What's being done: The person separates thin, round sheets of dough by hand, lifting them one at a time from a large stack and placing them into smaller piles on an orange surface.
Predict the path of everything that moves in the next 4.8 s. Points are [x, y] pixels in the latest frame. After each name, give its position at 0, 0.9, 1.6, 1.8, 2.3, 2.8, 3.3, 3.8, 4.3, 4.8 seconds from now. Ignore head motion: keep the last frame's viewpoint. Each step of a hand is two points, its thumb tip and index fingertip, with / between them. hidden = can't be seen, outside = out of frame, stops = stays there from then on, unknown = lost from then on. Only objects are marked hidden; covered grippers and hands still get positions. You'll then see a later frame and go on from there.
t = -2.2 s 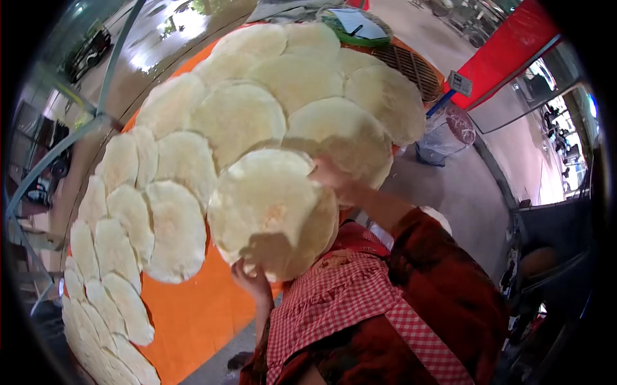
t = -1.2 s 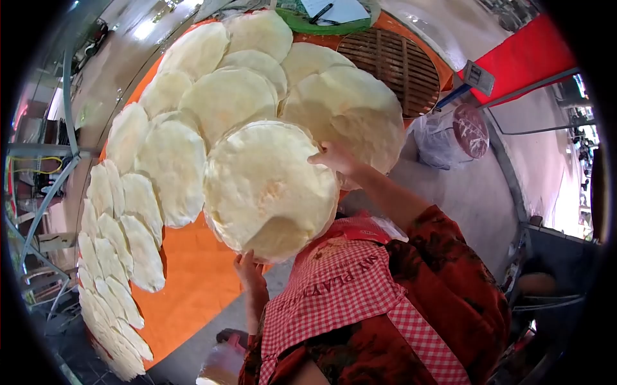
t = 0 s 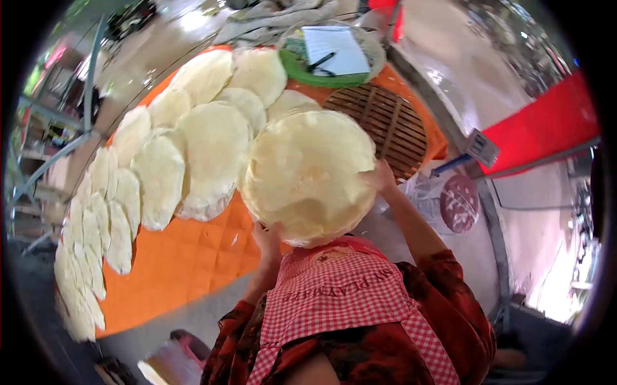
large stack of round dough sheets: [308, 178] [235, 184] [163, 225] [157, 228] [159, 222] [156, 228] [163, 227] [163, 223] [166, 225] [158, 229]
thin round dough sheet: hidden hidden hidden hidden hidden hidden [161, 221] [154, 221] [160, 114] [153, 225]
left hand: [279, 222]/[270, 216] [205, 229]/[221, 213] [150, 270]/[159, 250] [153, 269]/[160, 253] [157, 267]/[162, 253] [160, 264]/[156, 255] [163, 269]/[154, 268] [166, 259]/[167, 258] [167, 262]/[169, 260] [160, 264]/[161, 259]
right hand: [362, 175]/[365, 164] [185, 158]/[188, 118] [184, 270]/[188, 267] [170, 264]/[163, 251] [166, 264]/[161, 250] [160, 257]/[158, 254] [173, 244]/[175, 243] [162, 256]/[157, 249] [138, 83]/[149, 78] [160, 252]/[163, 249]

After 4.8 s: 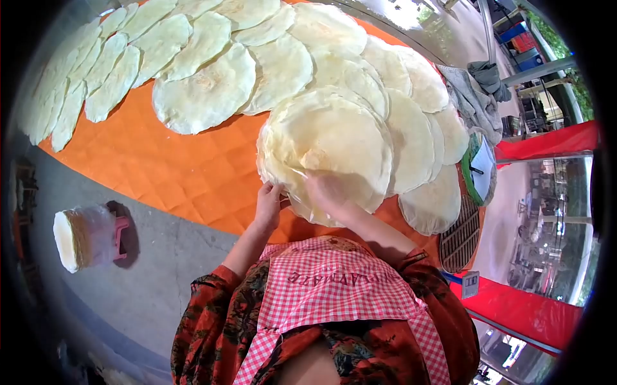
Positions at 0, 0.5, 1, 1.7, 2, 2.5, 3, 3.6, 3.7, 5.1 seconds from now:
thin round dough sheet: hidden hidden hidden [440, 118] [410, 117] [330, 148] hidden hidden hidden hidden
left hand: [282, 186]/[286, 181] [287, 180]/[288, 173] [295, 181]/[291, 173] [287, 183]/[282, 174] [276, 177]/[282, 176] [283, 183]/[284, 174] [285, 186]/[286, 176] [279, 187]/[281, 184] [279, 187]/[280, 183] [283, 166]/[277, 163]
right hand: [307, 179]/[308, 177] [300, 184]/[304, 183] [292, 174]/[299, 176] [478, 102]/[476, 100] [382, 135]/[380, 137] [324, 165]/[323, 163] [300, 179]/[303, 174] [398, 130]/[395, 130] [408, 123]/[401, 122] [346, 147]/[339, 141]

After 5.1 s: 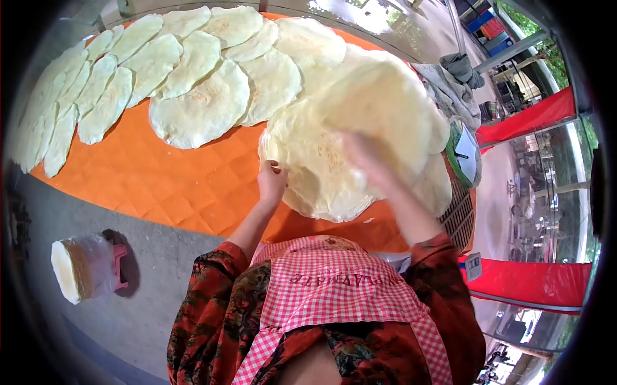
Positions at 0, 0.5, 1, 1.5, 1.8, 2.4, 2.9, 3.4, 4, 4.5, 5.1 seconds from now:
left hand: [286, 169]/[280, 167] [288, 167]/[287, 162] [295, 164]/[290, 157] [297, 164]/[292, 156] [291, 162]/[287, 155] [289, 166]/[286, 157] [290, 165]/[287, 158] [293, 160]/[289, 148] [299, 177]/[298, 156] [289, 174]/[280, 170] [299, 179]/[299, 174]
right hand: [345, 143]/[338, 139] [310, 166]/[306, 161] [313, 161]/[313, 157] [314, 163]/[313, 159] [311, 164]/[313, 160] [301, 155]/[305, 160] [284, 154]/[293, 144] [309, 150]/[309, 141] [472, 125]/[468, 118] [325, 157]/[314, 148] [308, 162]/[313, 153]

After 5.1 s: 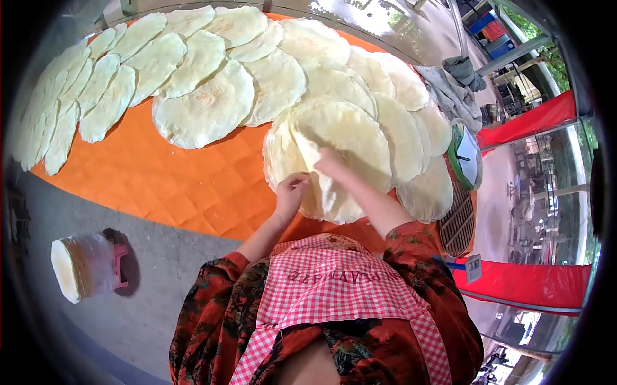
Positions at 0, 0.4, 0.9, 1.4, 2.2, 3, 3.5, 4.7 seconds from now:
large stack of round dough sheets: [327, 161] [325, 163] [323, 165] [320, 162] [324, 160] [328, 158] [325, 161] [338, 166]
left hand: [304, 180]/[303, 175] [282, 184]/[273, 181] [285, 180]/[282, 179] [280, 181]/[280, 179] [294, 183]/[296, 177] [282, 180]/[274, 174] [287, 182]/[284, 185] [302, 177]/[309, 177]
right hand: [313, 163]/[317, 154] [430, 117]/[421, 105] [304, 170]/[300, 167] [400, 107]/[387, 99] [296, 171]/[301, 160] [443, 120]/[436, 108] [307, 180]/[306, 175] [336, 223]/[341, 209]

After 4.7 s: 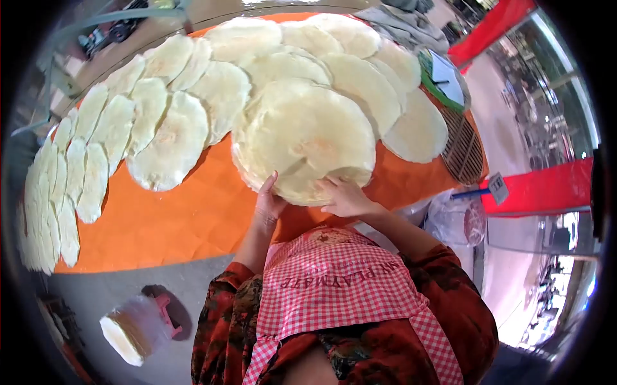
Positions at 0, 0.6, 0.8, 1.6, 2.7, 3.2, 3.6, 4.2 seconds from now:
left hand: [272, 171]/[283, 167] [280, 182]/[281, 174] [278, 175]/[279, 165] [291, 180]/[286, 172] [268, 177]/[278, 172] [270, 179]/[280, 172] stops
right hand: [325, 201]/[323, 185] [377, 152]/[362, 150] [376, 138]/[370, 129] [364, 129]/[360, 130] [274, 176]/[278, 176] [265, 175]/[274, 169] [268, 176]/[276, 170] [270, 176]/[272, 159]

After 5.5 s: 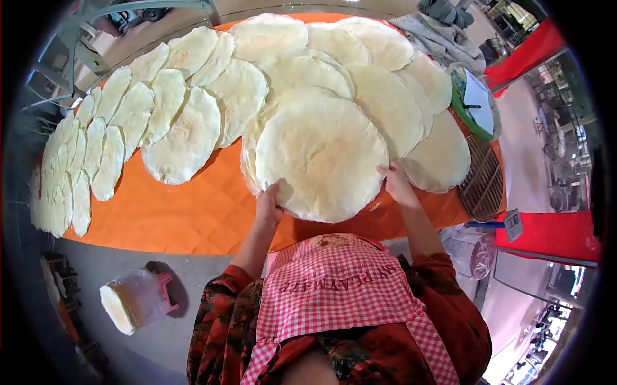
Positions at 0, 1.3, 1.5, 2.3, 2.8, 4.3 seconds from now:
small stack of round dough sheets: [321, 159] [160, 161] [170, 190] [182, 191] stops
thin round dough sheet: hidden hidden hidden [195, 83] [313, 136] [306, 138]
left hand: [278, 182]/[277, 176] [142, 227]/[136, 212] [170, 240]/[163, 230] [175, 238]/[172, 231] [225, 220]/[232, 214] [303, 179]/[291, 165]
right hand: [379, 167]/[374, 158] [215, 143]/[222, 113] [207, 174]/[207, 160] [205, 46]/[210, 40] [319, 183]/[314, 185] [313, 183]/[308, 168]

